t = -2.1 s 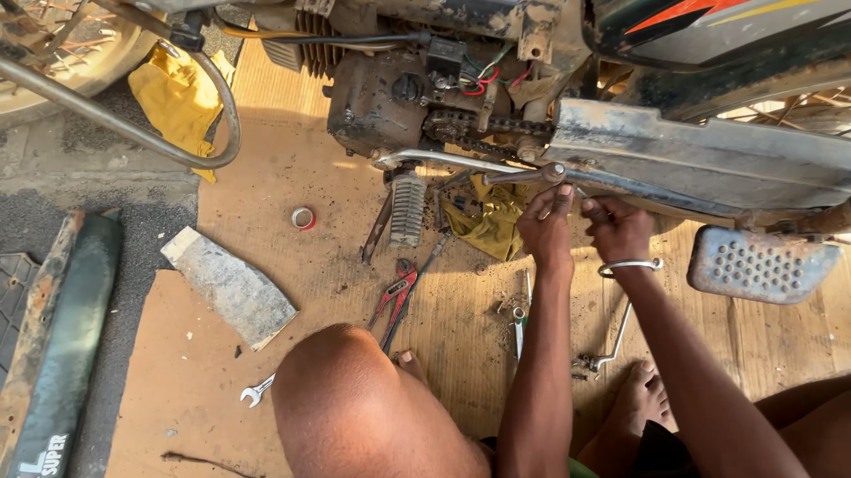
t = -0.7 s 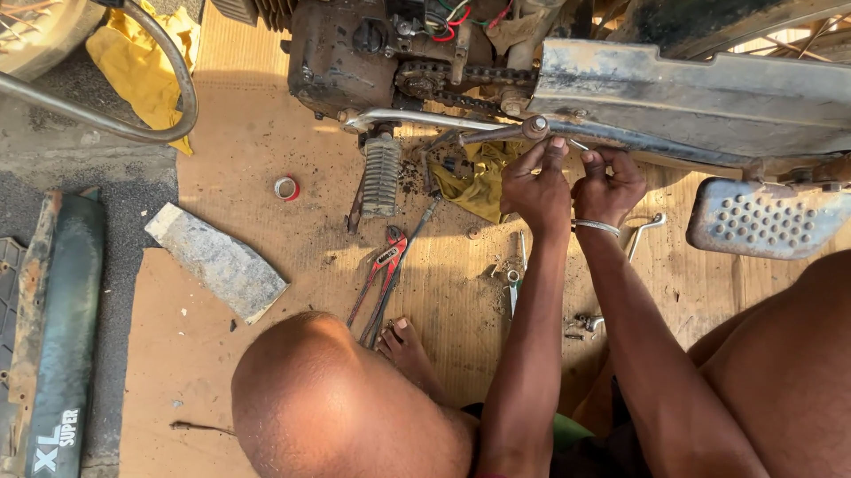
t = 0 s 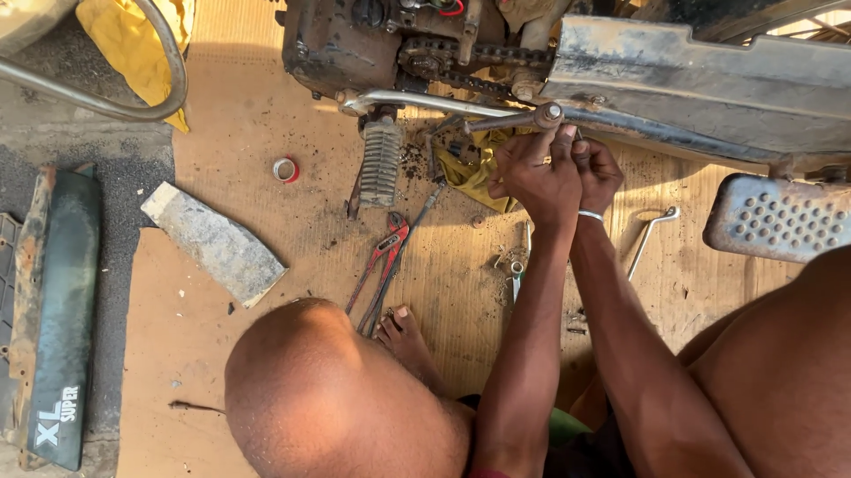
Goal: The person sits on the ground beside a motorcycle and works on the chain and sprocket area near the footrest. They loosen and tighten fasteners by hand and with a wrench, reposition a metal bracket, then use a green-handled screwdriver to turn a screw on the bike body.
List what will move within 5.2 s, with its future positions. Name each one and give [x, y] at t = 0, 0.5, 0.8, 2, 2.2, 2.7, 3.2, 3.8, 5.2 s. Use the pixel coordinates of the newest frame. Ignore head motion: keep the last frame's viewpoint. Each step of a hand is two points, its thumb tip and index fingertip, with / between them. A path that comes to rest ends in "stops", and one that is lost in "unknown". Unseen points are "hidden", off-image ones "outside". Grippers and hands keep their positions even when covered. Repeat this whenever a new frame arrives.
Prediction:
left hand: [571, 129]/[562, 121] [576, 126]/[568, 121] [572, 119]/[561, 116] [570, 123]/[569, 123] [569, 122]/[568, 121] [575, 125]/[569, 122] [575, 127]/[572, 121] [585, 122]/[575, 116] [580, 125]/[583, 127]
right hand: [575, 142]/[571, 143] [560, 146]/[554, 143] [561, 144]/[552, 142] [603, 135]/[609, 136] [594, 127]/[602, 130] [600, 125]/[609, 129] [594, 125]/[596, 143] [586, 129]/[575, 138] [599, 122]/[602, 135]

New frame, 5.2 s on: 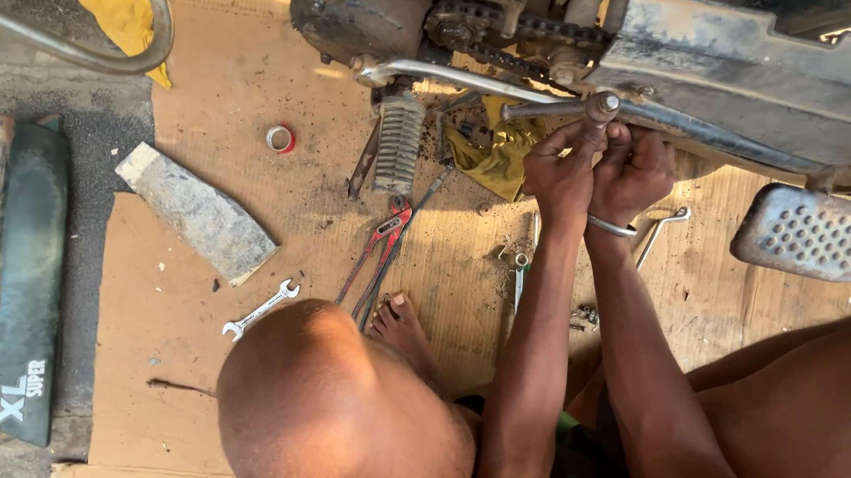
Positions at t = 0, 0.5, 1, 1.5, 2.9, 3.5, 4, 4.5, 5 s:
small open-end wrench: hidden hidden hidden hidden [596, 205] [661, 185] [685, 166] [679, 176] [692, 175]
left hand: [599, 124]/[600, 126] [596, 129]/[597, 127] [596, 124]/[590, 122] [595, 123]/[591, 119] [551, 100]/[539, 94] [554, 104]/[553, 94] [557, 116]/[555, 108] [554, 109]/[547, 100] [555, 122]/[545, 115]
right hand: [617, 122]/[620, 136] [621, 122]/[617, 146] [621, 119]/[613, 139] [616, 121]/[607, 140] [592, 207]/[583, 208] [655, 183]/[637, 184] [688, 154]/[670, 157] [672, 179]/[666, 173] [695, 171]/[690, 166]

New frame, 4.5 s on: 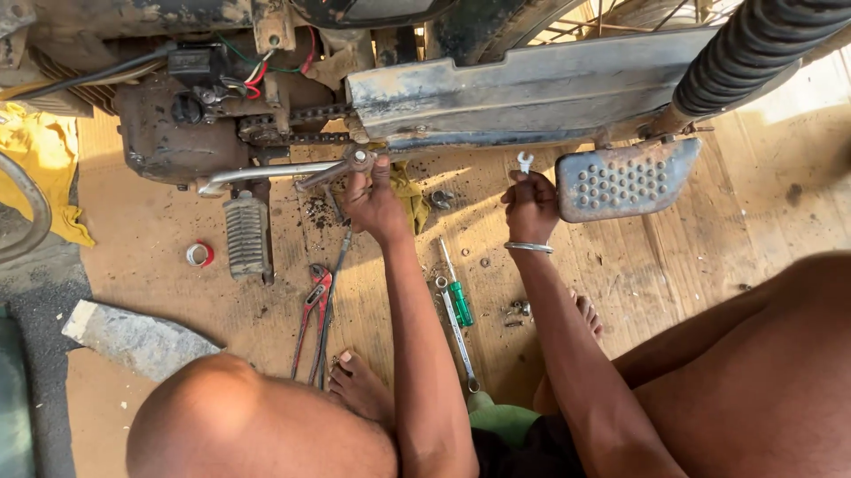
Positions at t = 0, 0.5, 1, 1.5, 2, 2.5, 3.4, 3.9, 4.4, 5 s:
small open-end wrench: [525, 173] [542, 167] [513, 186] [541, 141] [541, 143] [549, 137] [560, 120] [555, 147] [603, 170] [567, 176]
left hand: [383, 158]/[377, 153] [389, 167]/[384, 163] [389, 162]/[385, 159] [391, 163]/[383, 157] [387, 159]/[383, 157] [387, 156]/[381, 153] [387, 166]/[378, 155] [384, 163]/[373, 154] [384, 174]/[372, 171] [373, 181]/[365, 168]
right hand: [521, 177]/[514, 174] [543, 163]/[537, 161] [515, 186]/[504, 180] [540, 140]/[531, 143] [546, 145]/[532, 150] [558, 144]/[546, 143] [566, 127]/[559, 133] [563, 151]/[552, 156] [580, 181]/[571, 184] [572, 180]/[578, 195]

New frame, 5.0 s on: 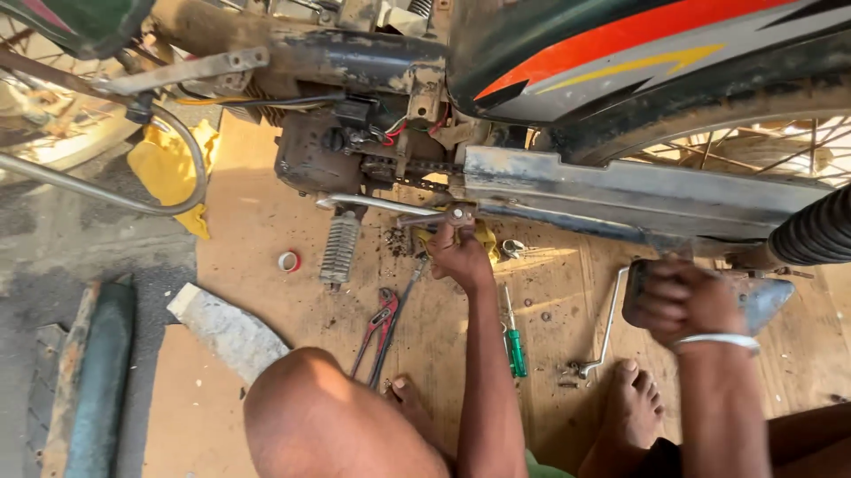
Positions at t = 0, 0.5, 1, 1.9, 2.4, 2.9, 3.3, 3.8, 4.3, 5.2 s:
small open-end wrench: [665, 252] [664, 251] [623, 246] [621, 262] [622, 251] [622, 264] [624, 247] [625, 240] [618, 270] [519, 309]
left hand: [464, 225]/[459, 211] [468, 230]/[463, 215] [490, 221]/[471, 219] [629, 251]/[623, 271] [621, 224]/[613, 253] [621, 257]/[623, 270] [624, 243]/[632, 256] [626, 238]/[629, 248] [613, 258]/[621, 270] [513, 314]/[513, 314]
right hand: [670, 257]/[674, 273] [682, 256]/[688, 270] [603, 256]/[583, 272] [583, 286]/[559, 297] [597, 270]/[580, 287] [594, 284]/[578, 286] [597, 278]/[604, 260] [598, 272]/[595, 257] [594, 285]/[600, 268] [606, 236]/[609, 225]

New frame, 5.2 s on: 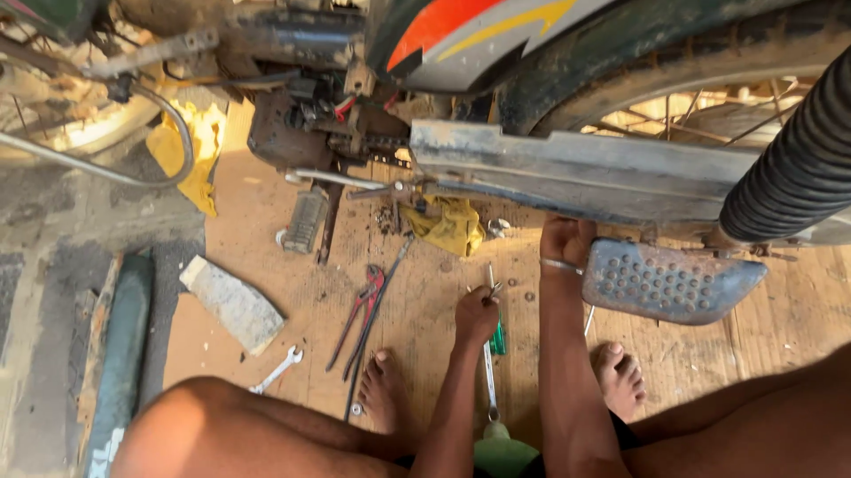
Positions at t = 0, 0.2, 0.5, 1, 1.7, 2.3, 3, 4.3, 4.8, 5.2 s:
small open-end wrench: [491, 289] [491, 296] [492, 305] [493, 321] stops
rusty lower chain guard: [552, 212] [546, 221] [545, 223] [544, 220] [547, 202] [562, 205] [565, 204] [600, 196] [592, 209] [592, 209]
left hand: [490, 294]/[491, 295] [510, 267]/[493, 251] [505, 199]/[491, 185] [505, 193]/[486, 191] [493, 193]/[475, 190] [503, 185]/[466, 173] [433, 194]/[446, 189] [423, 210]/[440, 223] [406, 186]/[432, 200] [413, 200]/[445, 199]
right hand: [584, 217]/[588, 206] [575, 214]/[584, 204] [577, 213]/[585, 204] [578, 212]/[580, 207] [623, 233]/[613, 234] [683, 265]/[669, 242] [763, 295]/[717, 241] [785, 215]/[741, 241] [788, 238]/[832, 274] unknown

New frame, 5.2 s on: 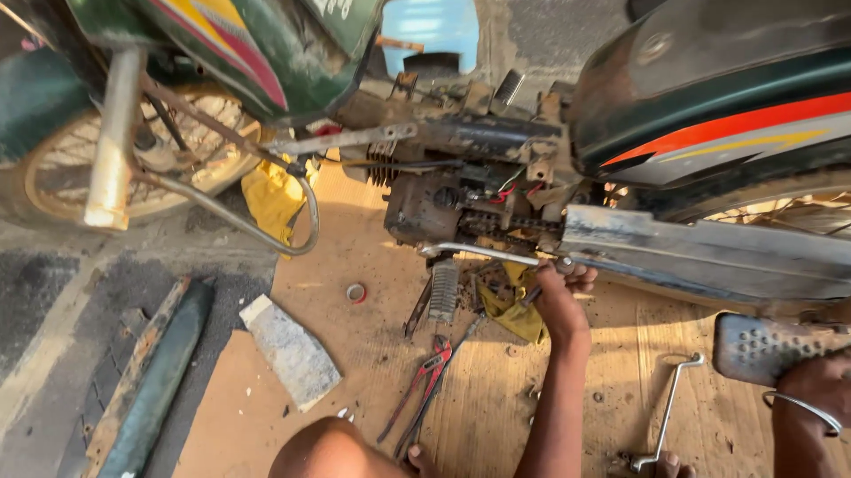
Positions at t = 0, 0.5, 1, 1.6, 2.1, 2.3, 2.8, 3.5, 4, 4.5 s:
green-handled screwdriver: [567, 399] [567, 399] [567, 399] [577, 413] [616, 324] [601, 236] [479, 141] [467, 147] [469, 154] [467, 158]
left hand: [541, 262]/[574, 266] [551, 248]/[561, 251] [499, 297]/[495, 304] [438, 302]/[429, 294] [545, 275]/[554, 249] [560, 277]/[567, 267] [482, 170]/[482, 160] [465, 165]/[470, 151] stops

